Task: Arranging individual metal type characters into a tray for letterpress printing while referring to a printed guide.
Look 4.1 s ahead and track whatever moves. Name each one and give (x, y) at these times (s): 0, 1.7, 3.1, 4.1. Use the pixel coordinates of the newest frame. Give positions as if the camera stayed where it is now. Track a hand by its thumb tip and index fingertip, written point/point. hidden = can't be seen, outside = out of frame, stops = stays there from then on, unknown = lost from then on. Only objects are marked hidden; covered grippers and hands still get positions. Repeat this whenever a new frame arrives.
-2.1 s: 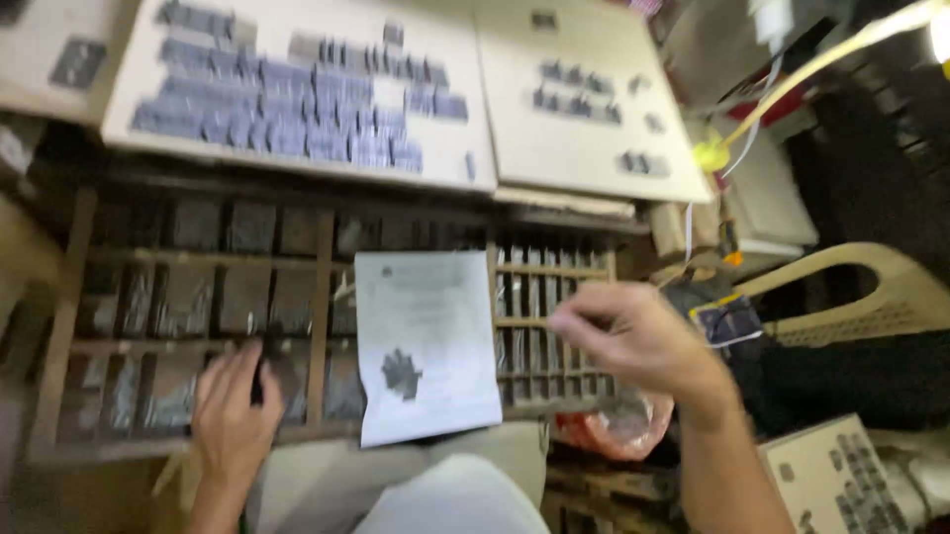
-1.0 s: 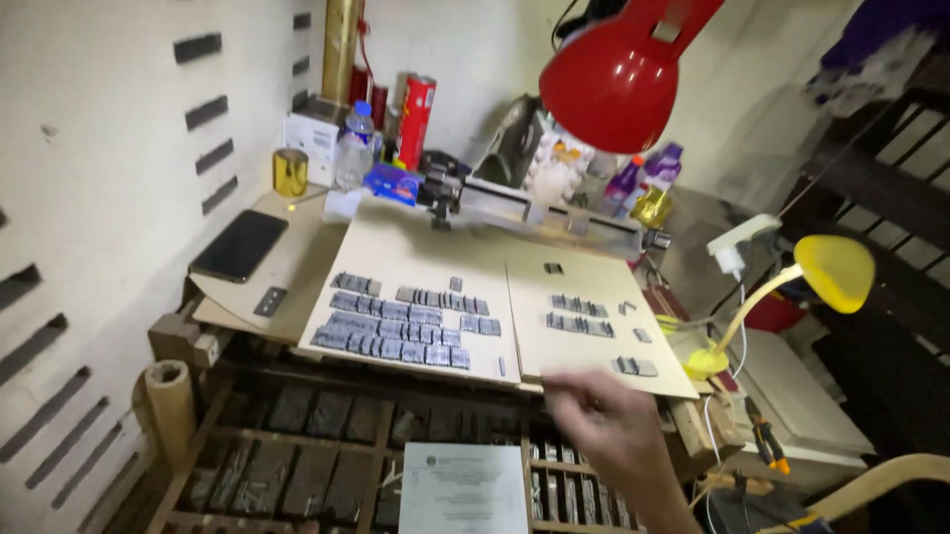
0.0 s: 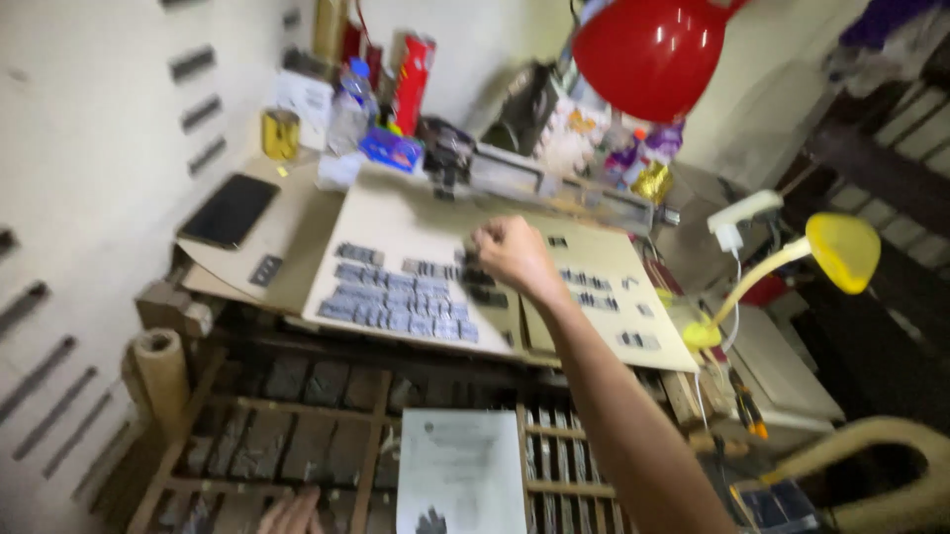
right hand: (480, 236)/(488, 259) (504, 263)/(506, 271) outside/(585, 515) outside

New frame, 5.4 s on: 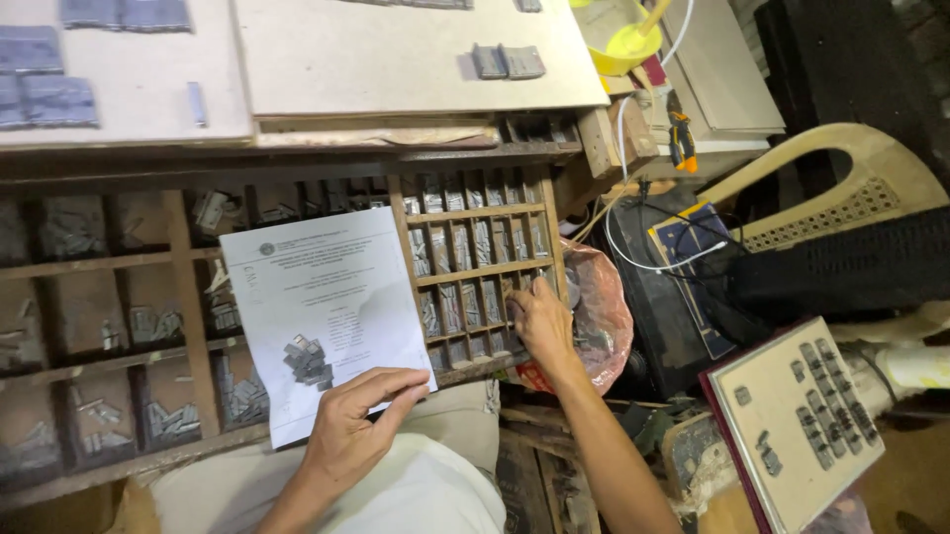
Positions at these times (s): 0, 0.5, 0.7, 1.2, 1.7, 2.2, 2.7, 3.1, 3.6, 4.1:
small stack of metal type: hidden (448, 379) (443, 383) (439, 391) (441, 395) (459, 408) (283, 151) outside outside outside
left hand: (421, 393)/(428, 377) (427, 401)/(436, 382) (428, 404)/(431, 375) (430, 405)/(427, 379) (434, 410)/(429, 384) (455, 416)/(475, 390) unknown
right hand: (513, 302)/(513, 297) (469, 376)/(454, 366) (451, 391)/(453, 359) (454, 403)/(454, 365) (450, 405)/(453, 375) (462, 415)/(467, 406) (295, 170)/(306, 176) outside outside outside

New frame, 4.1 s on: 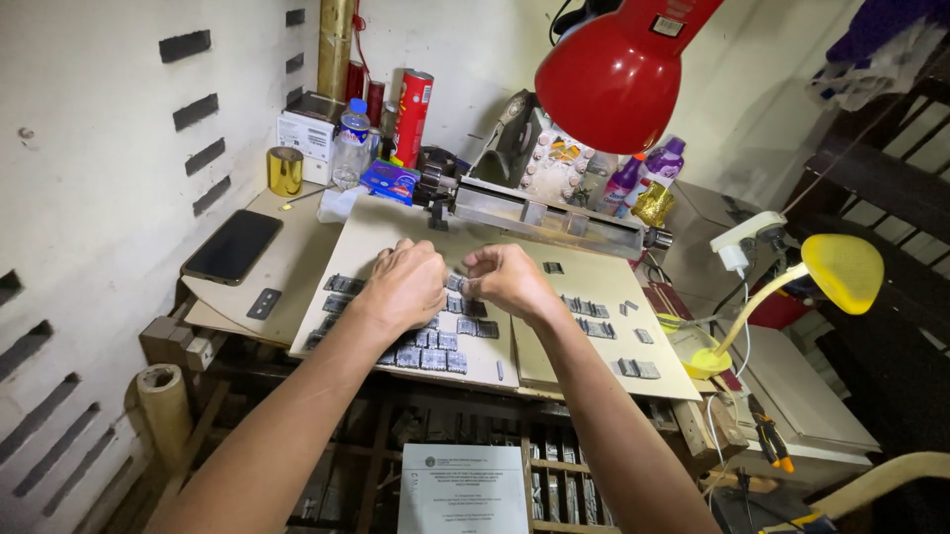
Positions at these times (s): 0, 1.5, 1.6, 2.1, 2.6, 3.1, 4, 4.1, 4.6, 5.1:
small dark metal spacer: hidden hidden hidden outside (534, 467) hidden hidden hidden hidden hidden
left hand: (439, 290)/(431, 291) (419, 275)/(444, 279) (408, 275)/(427, 276) (421, 280)/(428, 275) (420, 283)/(439, 303) (442, 285)/(446, 288) (350, 327)/(374, 303) (254, 403)/(259, 389) (286, 436)/(280, 417) (286, 439)/(284, 429)
right hand: (463, 294)/(461, 274) (478, 512)/(467, 508) outside outside (538, 475)/(527, 464) (472, 280)/(474, 273) (516, 316)/(505, 285) (535, 428)/(533, 391) outside outside

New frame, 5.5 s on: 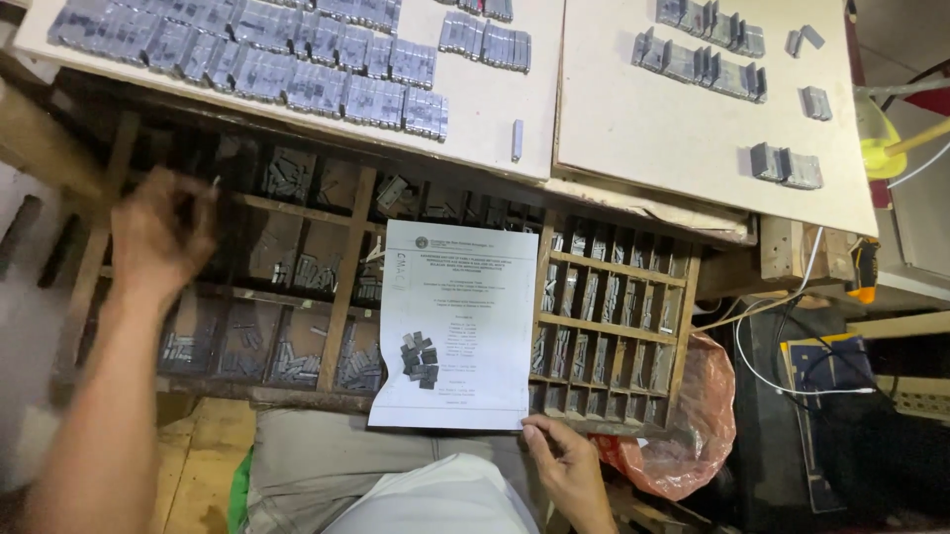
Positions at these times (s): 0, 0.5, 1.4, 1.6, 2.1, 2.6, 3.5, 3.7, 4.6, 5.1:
few thin metal type pieces: (215, 184) (442, 371) hidden hidden hidden hidden (491, 423) (497, 429) (505, 436) (538, 452)
single metal type piece: hidden hidden hidden hidden hidden hidden hidden (641, 371) (589, 427) hidden
left hand: (208, 204)/(208, 197) (429, 378)/(443, 364) (442, 451)/(481, 421) (458, 444)/(493, 421) (488, 451)/(509, 405) (476, 433)/(516, 420) (488, 436)/(492, 389) (493, 442)/(496, 392) (499, 447)/(510, 434) (528, 474)/(538, 435)
right hand: (527, 433)/(520, 421) (487, 402)/(478, 391) (517, 421)/(507, 433) (539, 364)/(546, 345) (526, 392)/(523, 391) (648, 360)/(635, 353) (680, 335)/(672, 339) (644, 372)/(643, 370) (603, 436)/(594, 420) (546, 450)/(539, 442)

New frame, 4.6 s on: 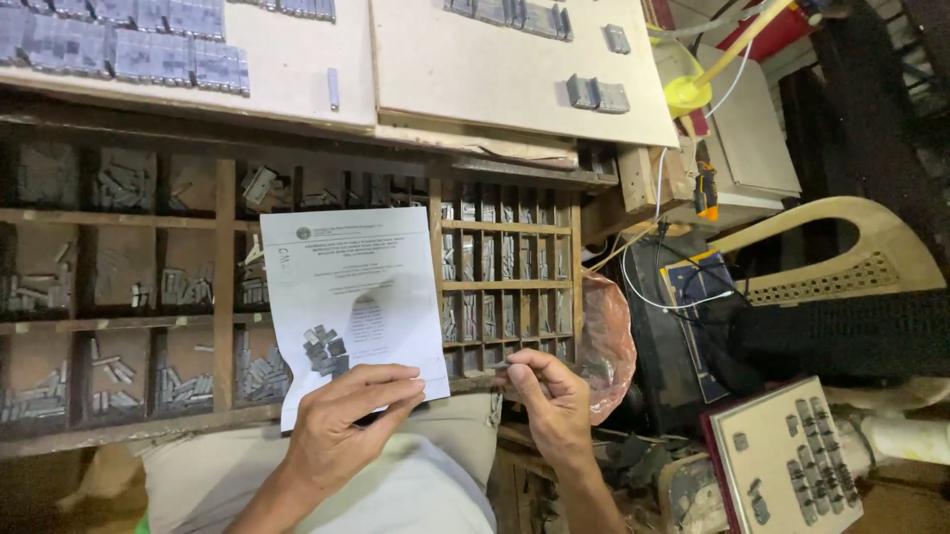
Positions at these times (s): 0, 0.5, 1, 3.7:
few thin metal type pieces: (420, 390) (457, 399) (451, 407) hidden
left hand: (417, 403)/(423, 386) (449, 420)/(448, 379) (446, 422)/(446, 380) (220, 338)/(223, 315)
right hand: (515, 370)/(505, 359) (466, 397)/(459, 392) (452, 407)/(439, 400) (366, 196)/(365, 195)

